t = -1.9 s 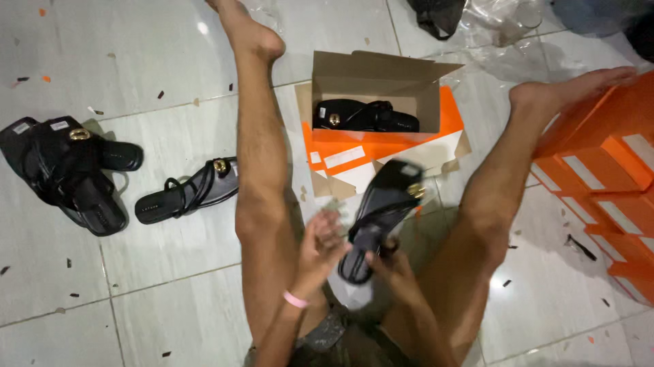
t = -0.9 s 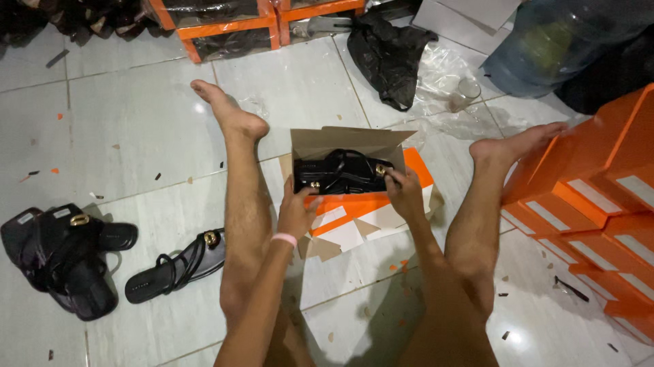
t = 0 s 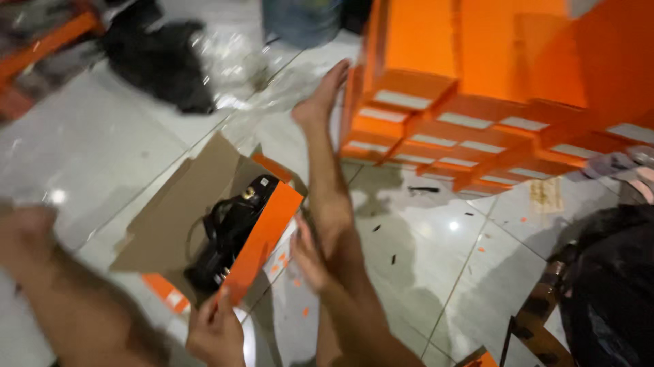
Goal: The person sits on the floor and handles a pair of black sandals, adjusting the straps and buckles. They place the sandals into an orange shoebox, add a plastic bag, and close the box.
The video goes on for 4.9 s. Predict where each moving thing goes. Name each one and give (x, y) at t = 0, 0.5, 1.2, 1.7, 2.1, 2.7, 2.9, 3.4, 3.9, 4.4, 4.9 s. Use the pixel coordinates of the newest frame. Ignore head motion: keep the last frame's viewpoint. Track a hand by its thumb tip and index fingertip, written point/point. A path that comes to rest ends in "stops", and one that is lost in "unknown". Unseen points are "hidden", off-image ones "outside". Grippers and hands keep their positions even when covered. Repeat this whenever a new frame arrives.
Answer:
black sandal with gold ornament: (230, 226) outside hidden hidden hidden hidden hidden hidden hidden hidden hidden
black sandal with gold ornament: (233, 255) outside hidden hidden hidden hidden hidden hidden hidden hidden hidden
orange shoebox: (230, 232) outside (582, 39) hidden hidden hidden hidden hidden hidden hidden hidden
orange fold-up shoebox: (169, 293) (169, 293) (245, 235) (260, 218) (228, 294) (199, 311) (191, 321) (201, 327) (189, 341) (154, 315) (132, 275)
left hand: (226, 291)/(219, 295) (503, 170)/(530, 120) (318, 95)/(343, 83) (266, 279)/(274, 262) (147, 358)/(119, 349) (181, 329)/(161, 305) (186, 334)/(149, 324) (188, 315)/(171, 309) outside outside outside
right hand: (292, 243)/(301, 214) (570, 80)/(552, 53) (546, 94)/(604, 77) (354, 252)/(352, 228) (264, 295)/(271, 279) (255, 308)/(255, 281) (265, 279)/(267, 250) (254, 275)/(248, 233) (248, 277)/(246, 258) (234, 291)/(234, 274) outside

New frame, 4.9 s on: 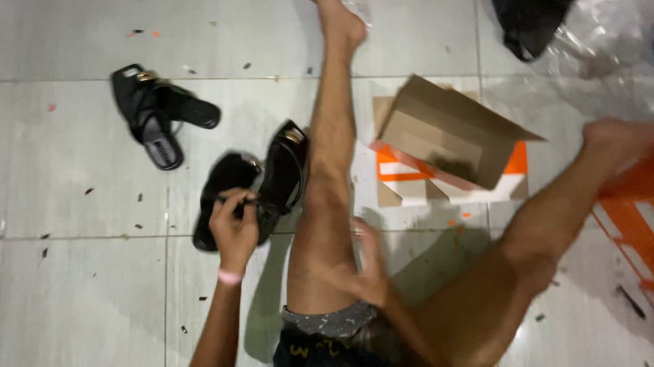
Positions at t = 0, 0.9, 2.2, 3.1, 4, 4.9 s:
black sandal with gold ornament: (281, 178) (386, 209) (396, 195) (396, 203) (387, 200) (391, 216)
black sandal with gold ornament: (225, 199) (290, 210) stops
left hand: (252, 204)/(255, 195) (399, 230)/(407, 225) (417, 227)/(424, 208) (408, 229)/(406, 213) (414, 230)/(407, 203) (410, 238)/(400, 223)
right hand: (326, 257)/(342, 220) (421, 219)/(420, 214) (436, 222)/(453, 207) (437, 223)/(462, 209) (415, 225)/(432, 210) (424, 219)/(442, 217)

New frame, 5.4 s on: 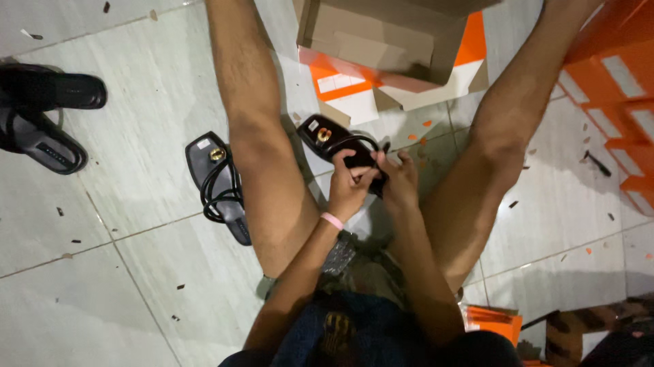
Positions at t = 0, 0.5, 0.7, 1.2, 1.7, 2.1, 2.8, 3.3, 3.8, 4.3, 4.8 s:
black sandal with gold ornament: (342, 151) (345, 154) (349, 155) (355, 165) (350, 167) (347, 173) (351, 167) (348, 170) (349, 169) (355, 158) (353, 177)
left hand: (373, 174)/(356, 155) (375, 174)/(357, 146) (376, 168)/(363, 143) (377, 184)/(363, 161) (380, 175)/(366, 143) (378, 173)/(363, 148) (379, 178)/(358, 141) (379, 181)/(366, 145) (387, 182)/(371, 152) (378, 182)/(373, 153) (378, 200)/(367, 176)
right hand: (383, 159)/(395, 153) (386, 159)/(399, 155) (385, 157)/(389, 152) (384, 152)/(389, 151) (385, 157)/(395, 153) (382, 153)/(395, 152) (389, 145)/(403, 143) (390, 148)/(407, 139) (403, 151)/(422, 144) (387, 173)/(399, 157) (398, 155)/(413, 147)

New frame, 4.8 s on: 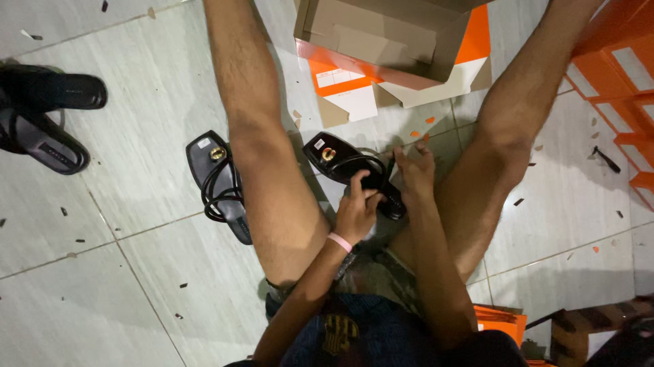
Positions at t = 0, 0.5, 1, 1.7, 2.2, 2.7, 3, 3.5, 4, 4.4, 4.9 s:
black sandal with gold ornament: (353, 171) (349, 166) (353, 152) (349, 164) (371, 160) (351, 184) (345, 191) (351, 198) (341, 190) (343, 207) (342, 208)
left hand: (378, 194)/(367, 170) (384, 192)/(371, 183) (382, 170)/(371, 165) (391, 172)/(382, 159) (389, 197)/(384, 182) (359, 197)/(368, 189) (342, 206)/(345, 184) (352, 218)/(363, 196) (343, 215)/(350, 195) (369, 233)/(388, 195) (342, 229)/(352, 226)
right hand: (398, 148)/(413, 140) (396, 156)/(400, 148) (388, 153)/(398, 147) (394, 155)/(404, 152) (405, 154)/(419, 145) (379, 198)/(373, 192) (387, 204)/(381, 208) (373, 222)/(370, 235) (379, 229)/(378, 239) (372, 229)/(375, 238) (376, 240)/(370, 241)

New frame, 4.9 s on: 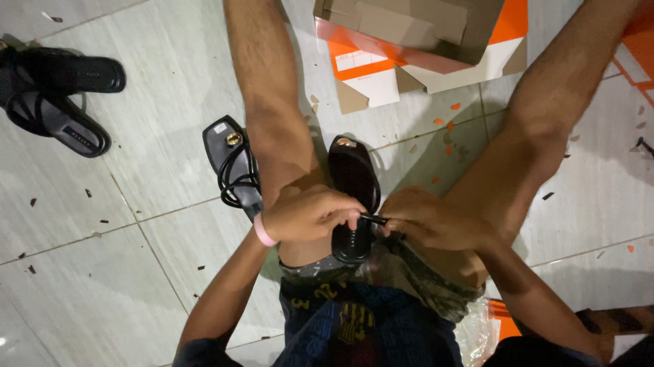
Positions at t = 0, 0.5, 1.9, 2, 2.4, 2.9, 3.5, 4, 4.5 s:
black sandal with gold ornament: (354, 197) (354, 196) (357, 162) (360, 159) (355, 151) (365, 142) (371, 156) (369, 155) (364, 145)
left hand: (353, 218)/(363, 215) (354, 212)/(358, 207) (350, 144)/(361, 151) (351, 140)/(363, 147) (346, 131)/(356, 139) (372, 151)/(358, 133) (355, 132)/(337, 126) (352, 129)/(336, 126) (367, 136)/(348, 122)
right hand: (388, 230)/(381, 231) (383, 217)/(376, 222) (362, 166)/(360, 173) (359, 164)/(358, 173) (365, 162)/(361, 168) (370, 161)/(379, 131) (378, 177)/(384, 149) (370, 155)/(378, 124) (373, 160)/(379, 130)

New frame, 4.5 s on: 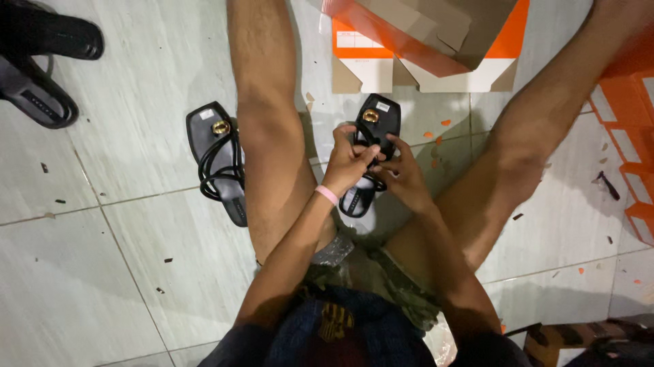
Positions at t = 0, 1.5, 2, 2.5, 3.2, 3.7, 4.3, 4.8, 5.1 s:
black sandal with gold ornament: (370, 155) (370, 157) (372, 157) (367, 154) (372, 142) (377, 138) (387, 146) stops
left hand: (373, 146)/(355, 130) (368, 138)/(348, 126) (369, 129)/(353, 122) (360, 118)/(342, 114) (374, 119)/(356, 100) (344, 127)/(341, 119) (366, 177)/(363, 158) (373, 165)/(367, 159) (374, 170)/(371, 164)
right hand: (376, 170)/(385, 142) (373, 158)/(387, 131) (376, 162)/(387, 139) (376, 161)/(386, 133) (376, 166)/(389, 143) (411, 173)/(417, 150) (387, 189)/(388, 179) stops

